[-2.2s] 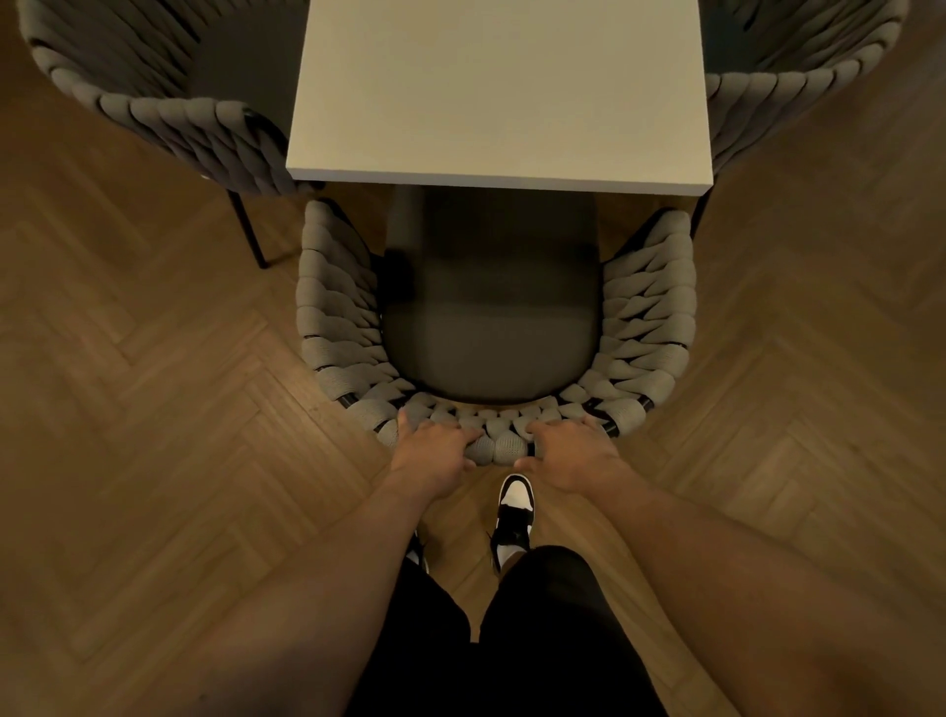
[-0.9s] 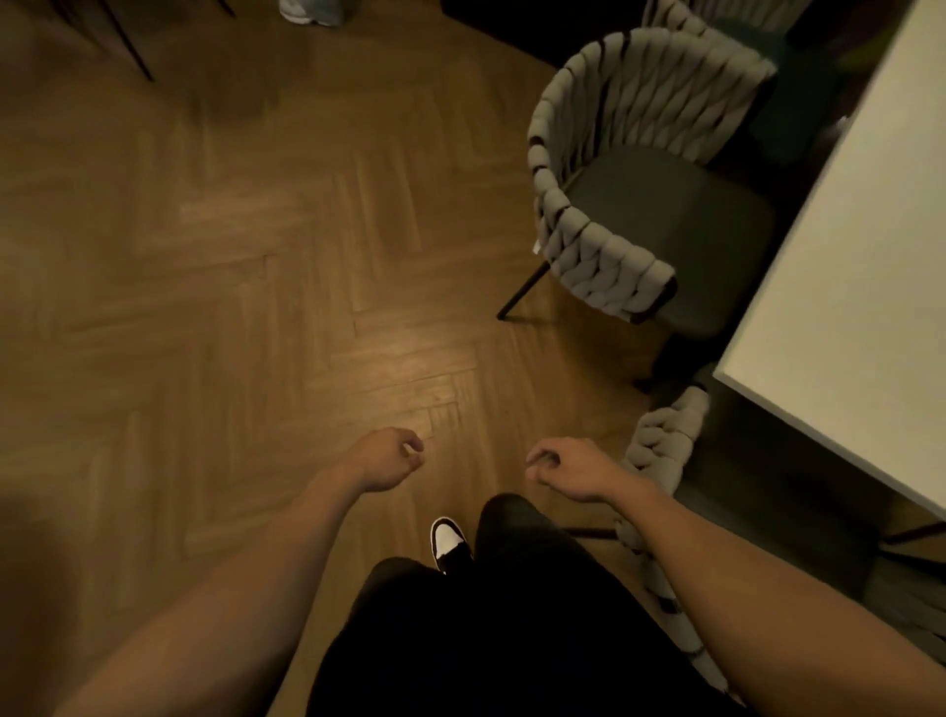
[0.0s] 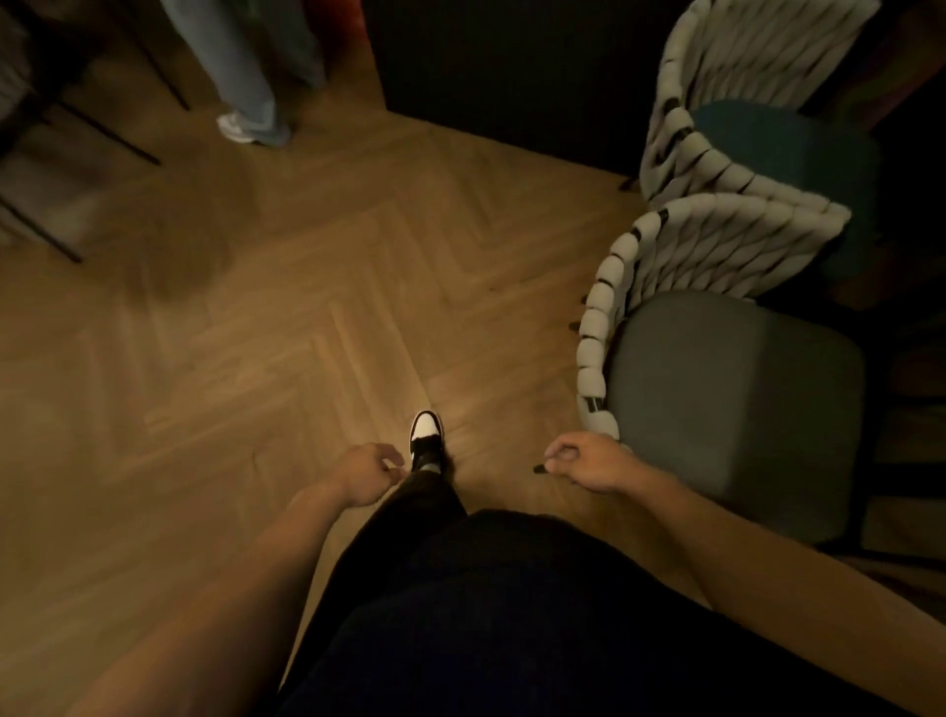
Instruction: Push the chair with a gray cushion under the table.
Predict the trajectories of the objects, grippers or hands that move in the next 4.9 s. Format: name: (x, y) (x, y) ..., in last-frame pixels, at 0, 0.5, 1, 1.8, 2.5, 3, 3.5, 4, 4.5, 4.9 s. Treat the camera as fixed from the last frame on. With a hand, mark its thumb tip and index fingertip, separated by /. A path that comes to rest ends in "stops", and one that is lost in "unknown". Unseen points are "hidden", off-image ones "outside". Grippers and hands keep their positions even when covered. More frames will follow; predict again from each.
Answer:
woven chair with gray cushion: (717, 377) (717, 377) (717, 377) (707, 368) (749, 380) (765, 394) (769, 384) (776, 395) stops
left hand: (404, 470)/(402, 466) (437, 282)/(436, 285) (556, 233)/(558, 240) (646, 262)/(629, 274) (670, 269)/(668, 276) (694, 289)/(688, 295) (642, 307)/(683, 320) (667, 318)/(691, 333) stops
right hand: (544, 465)/(545, 462) (551, 337)/(548, 345) (590, 325)/(586, 327) (620, 369)/(612, 365) (653, 372)/(655, 391) (681, 390)/(678, 401) (650, 340)/(686, 367) (660, 365)/(683, 375) (669, 367)/(692, 377) (659, 368)/(681, 377)

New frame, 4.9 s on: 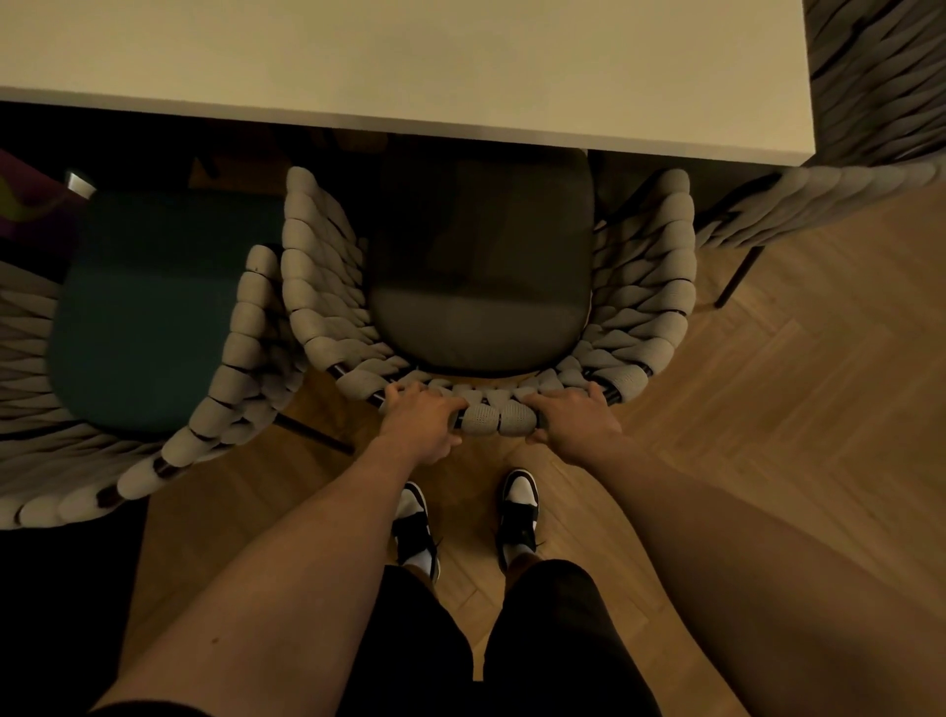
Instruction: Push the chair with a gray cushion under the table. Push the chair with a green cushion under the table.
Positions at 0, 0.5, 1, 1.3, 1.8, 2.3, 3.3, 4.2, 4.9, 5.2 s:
woven chair with green cushion: (143, 337) (143, 337) (143, 337) (143, 337) (143, 337) (143, 337) (143, 337) (140, 340) (159, 337) (163, 336)
left hand: (462, 433)/(466, 396) (461, 435)/(465, 397) (458, 437)/(465, 401) (455, 438)/(463, 401) (456, 444)/(457, 405) (408, 451)/(400, 427) (25, 680)/(42, 666) outside outside outside
right hand: (525, 432)/(520, 401) (526, 431)/(522, 406) (527, 432)/(522, 409) (526, 433)/(521, 409) (521, 442)/(518, 406) (469, 464)/(468, 424) (97, 604)/(129, 591) (101, 460)/(184, 456) (134, 429)/(124, 435) (146, 430)/(134, 443)

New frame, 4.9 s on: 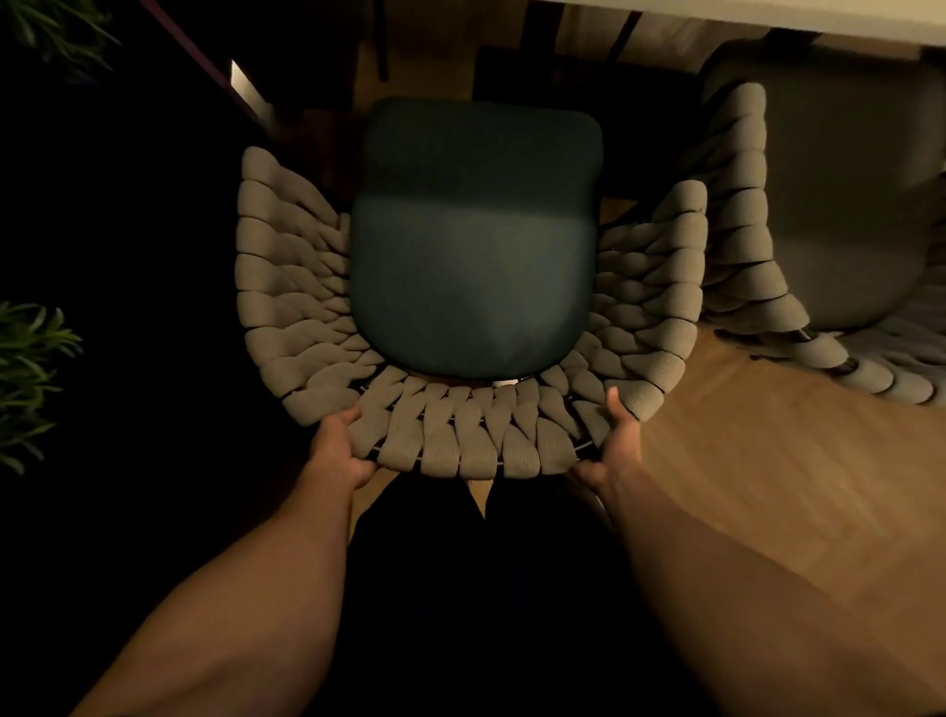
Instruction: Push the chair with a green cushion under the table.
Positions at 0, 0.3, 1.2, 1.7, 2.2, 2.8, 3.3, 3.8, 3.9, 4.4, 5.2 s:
woven chair with green cushion: (473, 278) (473, 277) (486, 220) (485, 205) (483, 206) (486, 204) (483, 205) stops
left hand: (362, 409)/(381, 403) (359, 402)/(368, 406) (362, 346)/(356, 329) (377, 320)/(371, 305) (372, 323)/(366, 309) (371, 301)/(293, 274) (460, 374)/(478, 336) (456, 357)/(479, 322) (456, 355)/(480, 322) (449, 357)/(471, 330) (465, 375)/(468, 337)
right hand: (599, 386)/(565, 390) (596, 386)/(570, 397) (607, 353)/(615, 338) (608, 309)/(617, 302) (608, 316)/(615, 308) (642, 291)/(691, 301) (549, 380)/(542, 336) (549, 369)/(544, 327) (551, 369)/(545, 326) (547, 375)/(540, 331) (546, 379)/(538, 332)

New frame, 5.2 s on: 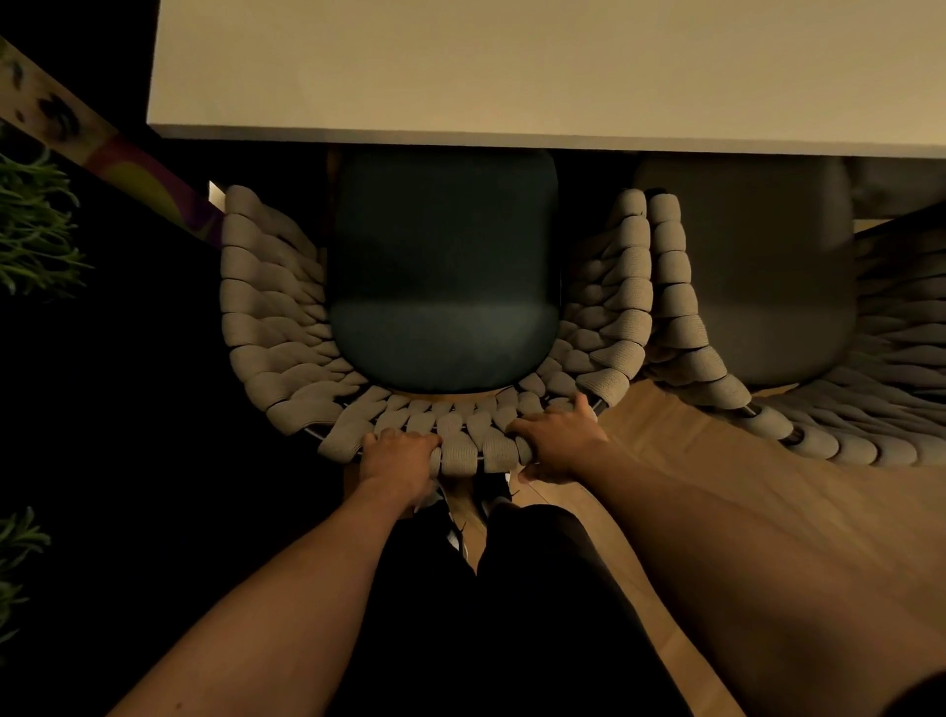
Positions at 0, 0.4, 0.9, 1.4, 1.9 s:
woven chair with gray cushion: (774, 293) (774, 293) (810, 302) stops
woven chair with green cushion: (440, 300) (445, 303) (473, 308) (491, 306) (490, 305)
left hand: (439, 479)/(439, 438) (508, 475)/(493, 423) (622, 412)/(585, 359) (621, 395)/(597, 344) (622, 401)/(592, 347)
right hand: (516, 476)/(505, 427) (533, 469)/(527, 422) (682, 381)/(691, 320) (712, 389)/(709, 365) (707, 396)/(711, 360)

